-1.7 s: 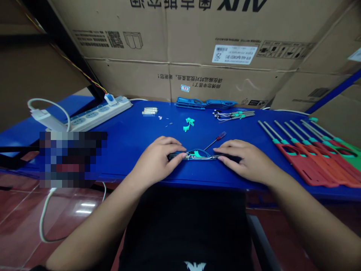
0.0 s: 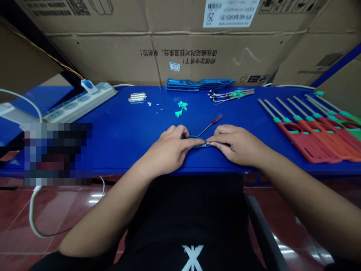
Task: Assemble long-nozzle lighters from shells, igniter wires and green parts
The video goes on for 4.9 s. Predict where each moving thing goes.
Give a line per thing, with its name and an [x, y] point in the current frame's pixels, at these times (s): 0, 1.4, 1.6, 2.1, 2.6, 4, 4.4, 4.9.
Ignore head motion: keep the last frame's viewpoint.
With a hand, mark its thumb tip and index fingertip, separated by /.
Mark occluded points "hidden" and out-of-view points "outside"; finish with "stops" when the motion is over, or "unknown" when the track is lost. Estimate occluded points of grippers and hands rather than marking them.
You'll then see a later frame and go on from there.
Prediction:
left hand: [192, 145]/[205, 143] [187, 149]/[193, 149] [186, 148]/[193, 148] [187, 148]/[193, 148] [186, 148]/[197, 146] [186, 149]/[192, 147] [186, 149]/[190, 147] [186, 148]/[188, 147]

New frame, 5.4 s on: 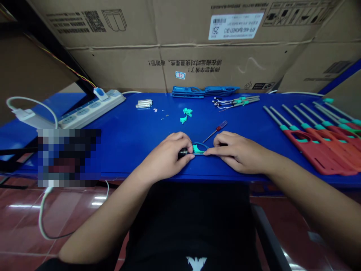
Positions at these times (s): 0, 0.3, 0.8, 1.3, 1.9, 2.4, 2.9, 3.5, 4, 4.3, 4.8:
open blue lighter body with metal nozzle and green trigger: [202, 152] [202, 152] [201, 152] [198, 152] [193, 151] [189, 153] [185, 153] [184, 154] [185, 153] [187, 153] [197, 151]
left hand: [194, 156]/[193, 155] [195, 156]/[194, 156] [186, 157]/[195, 150] [182, 151]/[186, 151] [182, 152]/[186, 151] [183, 151]/[183, 151] [182, 152]/[183, 152] [181, 153]/[183, 154] [181, 153]/[183, 153] [182, 152]/[184, 151] [185, 154]/[188, 150]
right hand: [219, 154]/[204, 155] [219, 155]/[204, 155] [212, 159]/[204, 156] [208, 158]/[201, 154] [201, 163]/[191, 155] [192, 150]/[189, 151] [188, 151]/[190, 154] [187, 153]/[188, 155] [194, 153]/[190, 154] [198, 159]/[186, 153] [215, 159]/[207, 154]

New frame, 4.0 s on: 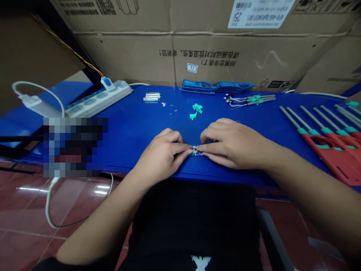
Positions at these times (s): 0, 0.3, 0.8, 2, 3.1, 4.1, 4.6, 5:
open blue lighter body with metal nozzle and green trigger: [197, 151] [198, 151] [209, 150] stops
left hand: [192, 151]/[193, 151] [192, 150]/[194, 149] [196, 153]/[199, 148] [202, 154]/[204, 153] [200, 158]/[206, 158] [188, 157]/[196, 143] [182, 123]/[183, 124] [189, 104]/[186, 107]
right hand: [206, 152]/[200, 152] [209, 159]/[195, 151] [227, 160]/[218, 153] [224, 157]/[218, 159] [224, 157]/[218, 159] [223, 156]/[217, 157] [233, 112]/[227, 109] [248, 95]/[243, 94]

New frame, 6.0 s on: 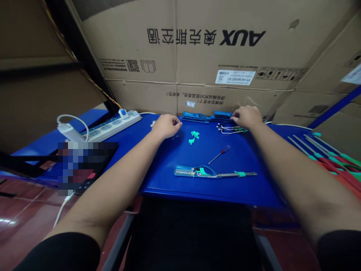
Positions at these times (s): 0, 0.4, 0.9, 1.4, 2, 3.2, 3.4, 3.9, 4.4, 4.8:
open blue lighter body with metal nozzle and green trigger: [208, 173] [208, 173] [204, 172] [203, 173] [203, 174] [214, 174] [214, 175] [215, 180] [211, 176] [210, 175]
blue lighter shell cover: [217, 116] [204, 145] [193, 169] [193, 169] [194, 171] [202, 170] [204, 172] [211, 178] [201, 172] [199, 172]
left hand: [181, 123]/[180, 125] [197, 151]/[199, 135] [188, 177]/[188, 165] [188, 178]/[190, 166] [189, 173]/[190, 167] [212, 180]/[212, 168] [212, 181]/[211, 171] [209, 181]/[213, 176] [208, 181]/[212, 165] [203, 177]/[206, 162]
right hand: [232, 117]/[233, 117] [213, 139]/[212, 142] [202, 178]/[194, 165] [202, 178]/[196, 168] [201, 179]/[196, 165] [224, 178]/[219, 172] [223, 178]/[218, 175] [221, 182]/[216, 179] [220, 178]/[214, 176] [218, 178]/[212, 171]

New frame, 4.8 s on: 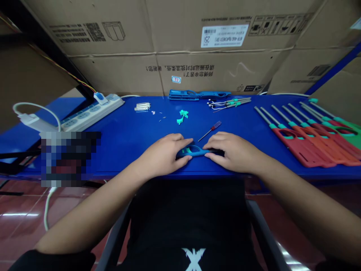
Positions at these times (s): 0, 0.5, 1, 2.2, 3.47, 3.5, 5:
open blue lighter body with metal nozzle and green trigger: [201, 154] [196, 153] [196, 153] [197, 152] [188, 154] [188, 154] [198, 153]
blue lighter shell cover: [187, 152] [184, 151] [181, 151] [182, 150] [155, 158] [155, 158] [234, 126]
left hand: [191, 156]/[194, 141] [191, 155]/[193, 144] [186, 158]/[186, 145] [192, 156]/[193, 143] [159, 163]/[166, 144] [159, 163]/[165, 141] [195, 156]/[200, 155]
right hand: [206, 155]/[201, 150] [201, 153]/[196, 152] [202, 155]/[196, 153] [199, 155]/[197, 148] [165, 160]/[164, 156] [165, 160]/[163, 155] [205, 154]/[199, 153]

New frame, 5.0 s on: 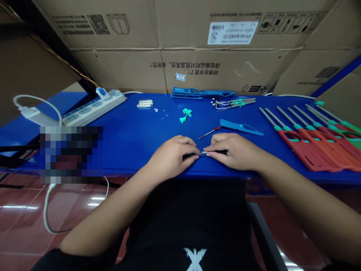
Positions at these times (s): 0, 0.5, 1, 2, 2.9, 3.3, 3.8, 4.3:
open blue lighter body with metal nozzle and green trigger: [201, 153] [202, 154] [199, 153] [198, 152] [193, 152] [191, 152] [191, 155] [193, 156]
blue lighter shell cover: [239, 126] [239, 126] [239, 126] [233, 123] [177, 151] [175, 152] [176, 153] [178, 158]
left hand: [199, 156]/[203, 155] [198, 157]/[205, 156] [197, 157]/[204, 151] [197, 155]/[204, 146] [171, 160]/[174, 144] [172, 160]/[176, 145] [172, 160]/[177, 148] [171, 157]/[174, 155]
right hand: [209, 154]/[202, 153] [209, 154]/[204, 156] [207, 154]/[203, 155] [236, 132]/[236, 122] [186, 159]/[180, 147] [183, 160]/[177, 150] [195, 156]/[191, 145] [200, 156]/[199, 156]

